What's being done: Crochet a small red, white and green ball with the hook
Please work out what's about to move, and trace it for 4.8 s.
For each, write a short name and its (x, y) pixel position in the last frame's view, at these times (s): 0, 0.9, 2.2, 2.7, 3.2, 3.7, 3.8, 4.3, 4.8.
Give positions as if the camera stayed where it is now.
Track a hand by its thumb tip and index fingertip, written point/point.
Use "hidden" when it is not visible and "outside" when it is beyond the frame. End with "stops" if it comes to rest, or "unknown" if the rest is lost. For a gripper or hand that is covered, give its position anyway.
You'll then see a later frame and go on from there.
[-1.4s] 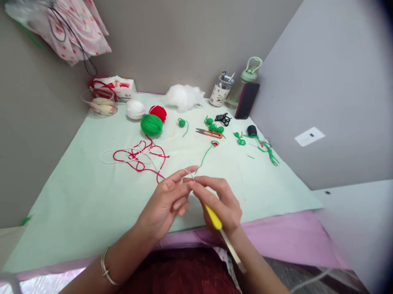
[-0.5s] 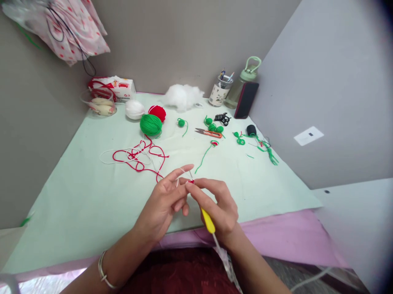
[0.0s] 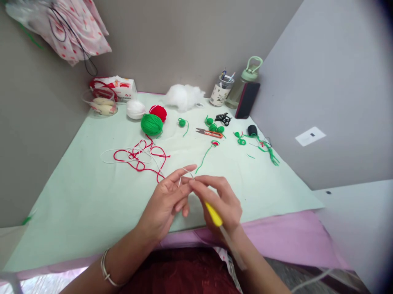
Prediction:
yellow-handled crochet hook: (214, 215) (231, 209) (241, 190) (236, 198) (235, 183) (237, 177) (240, 180) (244, 185) (242, 185)
small red and white crochet piece: (191, 181) (190, 183) (188, 181) (187, 181) (191, 187) (193, 187) stops
right hand: (202, 191)/(190, 184) (204, 193)/(193, 186) (215, 185)/(204, 182) (210, 187)/(201, 182) (215, 179)/(207, 179) (223, 175)/(214, 178) (225, 176)/(216, 178) (224, 181)/(214, 183) (223, 182)/(212, 184)

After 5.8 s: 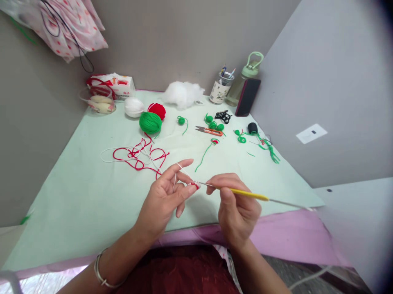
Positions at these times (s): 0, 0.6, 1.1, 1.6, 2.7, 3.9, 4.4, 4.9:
yellow-handled crochet hook: (247, 194) (241, 183) (240, 177) (241, 188) (232, 174) (234, 210) (243, 189) (221, 208)
small red and white crochet piece: (196, 185) (190, 183) (194, 186) (188, 182) (198, 186) (194, 182) (190, 183) (191, 180)
left hand: (199, 186)/(192, 160) (196, 180)/(195, 164) (197, 182)/(196, 168) (194, 181)/(193, 167) (197, 182)/(197, 170) (200, 186)/(194, 165) stops
right hand: (222, 187)/(210, 186) (218, 181)/(209, 180) (223, 178)/(210, 181) (215, 185)/(203, 182) (219, 174)/(209, 176) (206, 193)/(197, 186) (221, 185)/(211, 183) (201, 188)/(193, 183)

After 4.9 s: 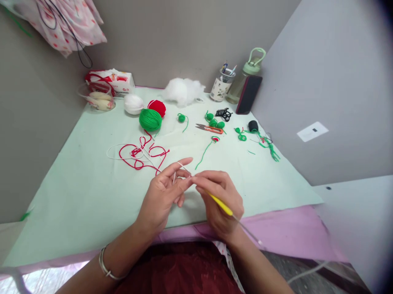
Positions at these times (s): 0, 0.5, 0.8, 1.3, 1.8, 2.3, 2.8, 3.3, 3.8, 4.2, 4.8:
yellow-handled crochet hook: (222, 205) (225, 210) (230, 179) (236, 173) (232, 216) (226, 215) (211, 221) (218, 212) (237, 207) (232, 179) (232, 171)
small red and white crochet piece: (192, 177) (194, 186) (194, 184) (194, 182) (188, 178) (186, 173) (187, 172) (188, 175) (188, 178) (194, 185) (192, 189)
left hand: (197, 176)/(193, 160) (197, 181)/(199, 167) (198, 182)/(198, 166) (196, 180)/(194, 167) (191, 178)/(189, 167) (188, 174)/(183, 162) (188, 172)/(183, 160) (192, 175)/(186, 156) (193, 178)/(190, 159) (198, 182)/(199, 165) (197, 187)/(201, 169)
right hand: (201, 185)/(194, 180) (205, 187)/(197, 182) (211, 177)/(202, 178) (221, 173)/(210, 177) (205, 195)/(195, 190) (198, 194)/(188, 189) (192, 192)/(185, 186) (195, 189)/(188, 181) (206, 190)/(199, 185) (213, 179)/(206, 181) (222, 170)/(215, 176)

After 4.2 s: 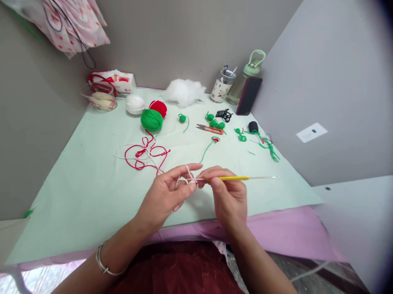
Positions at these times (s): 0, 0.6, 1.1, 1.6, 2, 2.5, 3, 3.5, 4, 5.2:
yellow-handled crochet hook: (233, 178) (232, 170) (225, 198) (238, 193) (229, 183) (245, 186) (244, 182) (243, 183) (243, 184) (229, 198)
small red and white crochet piece: (195, 184) (193, 188) (193, 178) (187, 180) (194, 182) (192, 182) (195, 182) (194, 184) (192, 193) (188, 193)
white yarn strand: (151, 158) (151, 158) (151, 159) (150, 161) (150, 161) (149, 161) (150, 160) (150, 159) (150, 160) (145, 171)
left hand: (199, 181)/(200, 164) (198, 185)/(202, 168) (198, 179)/(194, 160) (194, 177)/(192, 162) (197, 179)/(191, 160) (196, 178)/(191, 161) (199, 180)/(193, 160) (195, 182)/(188, 154) (195, 188)/(190, 152) (193, 192)/(184, 163)
right hand: (213, 177)/(206, 179) (222, 169)/(215, 175) (200, 183)/(195, 178) (209, 183)/(200, 179) (207, 178)/(198, 178) (223, 180)/(210, 183) (223, 177)/(209, 180) (219, 179)/(206, 183) (215, 185)/(203, 193) (205, 188)/(195, 192)

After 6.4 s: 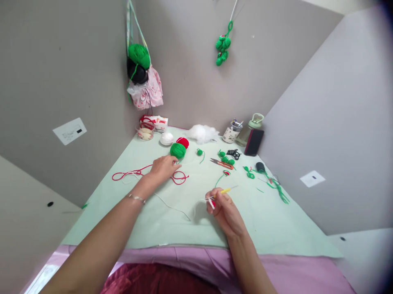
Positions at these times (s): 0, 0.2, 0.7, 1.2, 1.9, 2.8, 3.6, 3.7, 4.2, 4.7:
yellow-handled crochet hook: (224, 192) (227, 193) (229, 192) (217, 195) (224, 202) (256, 222) (232, 208) (234, 207) (235, 206) (243, 244)
small red and white crochet piece: (211, 203) (215, 204) (219, 204) (206, 214) (214, 220) (268, 255) (220, 234) (221, 232) (221, 216) (212, 213)
white yarn strand: (169, 206) (169, 206) (169, 206) (169, 206) (169, 206) (182, 218) (159, 197) stops
green yarn strand: (176, 161) (178, 160) (172, 125) (187, 172) (195, 181) (207, 186) (207, 202) (210, 202) (195, 190) (211, 197)
left hand: (180, 165)/(178, 163) (183, 162)/(180, 158) (167, 81)/(171, 86) (196, 192)/(199, 196) (208, 208)/(209, 213) (173, 144)/(172, 145) (199, 184)/(209, 206) (207, 197)/(214, 209) (204, 195)/(203, 190) (211, 206)/(210, 191)
right hand: (218, 191)/(212, 197) (220, 192)/(214, 198) (225, 191)/(219, 198) (206, 197)/(199, 199) (212, 203)/(208, 208) (256, 227)/(250, 236) (216, 210)/(214, 215) (217, 209)/(214, 214) (223, 208)/(220, 209) (223, 212)/(218, 205)

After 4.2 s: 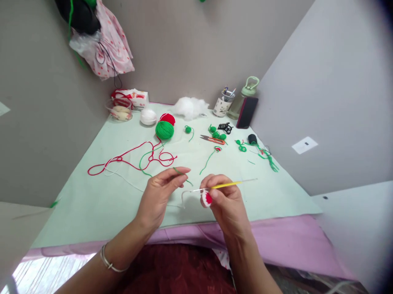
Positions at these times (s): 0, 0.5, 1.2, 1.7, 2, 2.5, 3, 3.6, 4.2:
yellow-handled crochet hook: (223, 185) (232, 226) (223, 198) (225, 233) (240, 198) (234, 195) (238, 188) (234, 183) (247, 204)
small red and white crochet piece: (207, 198) (198, 195) (195, 191) (200, 194) (197, 197) (198, 191) (191, 191) (197, 196) (198, 195)
green yarn strand: (178, 172) (197, 177) (185, 172) (190, 176) (187, 175) (185, 173) (186, 174) (188, 178) (189, 180)
left hand: (189, 176)/(188, 170) (197, 188)/(197, 171) (197, 186)/(193, 167) (205, 201)/(204, 172) (200, 193)/(199, 169) (202, 190)/(197, 167) (198, 185)/(197, 171) (201, 191)/(200, 175) (200, 192)/(200, 178)
right hand: (209, 190)/(207, 190) (211, 191)/(203, 187) (202, 189)/(194, 183) (206, 203)/(201, 198) (217, 192)/(212, 188) (210, 189)/(203, 187) (216, 187)/(208, 185) (221, 182)/(213, 187) (220, 198)/(209, 200)

